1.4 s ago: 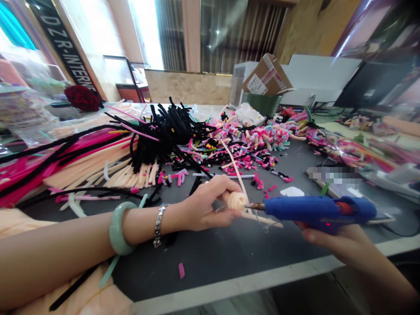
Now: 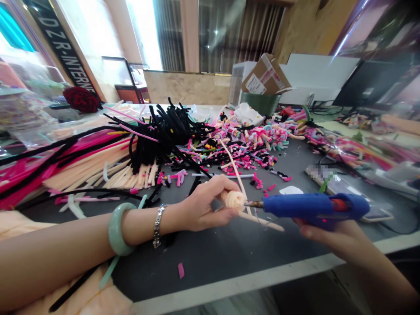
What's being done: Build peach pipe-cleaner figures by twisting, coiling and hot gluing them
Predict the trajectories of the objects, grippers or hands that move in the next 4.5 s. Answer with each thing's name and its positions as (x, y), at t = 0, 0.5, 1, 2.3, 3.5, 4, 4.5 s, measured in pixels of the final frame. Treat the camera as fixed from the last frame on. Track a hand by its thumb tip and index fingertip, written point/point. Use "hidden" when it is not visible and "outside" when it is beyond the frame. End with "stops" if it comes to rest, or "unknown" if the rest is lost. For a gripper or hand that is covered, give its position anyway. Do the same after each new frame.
blue hot glue gun: (312, 207) (310, 208) (313, 208) (317, 212) (323, 223) (329, 224) (342, 223)
right hand: (293, 228)/(290, 224) (292, 227)/(292, 224) (294, 227)/(292, 223) (297, 233)/(293, 228) (297, 237)/(324, 246) (301, 235)/(332, 249) (308, 231)/(325, 239)

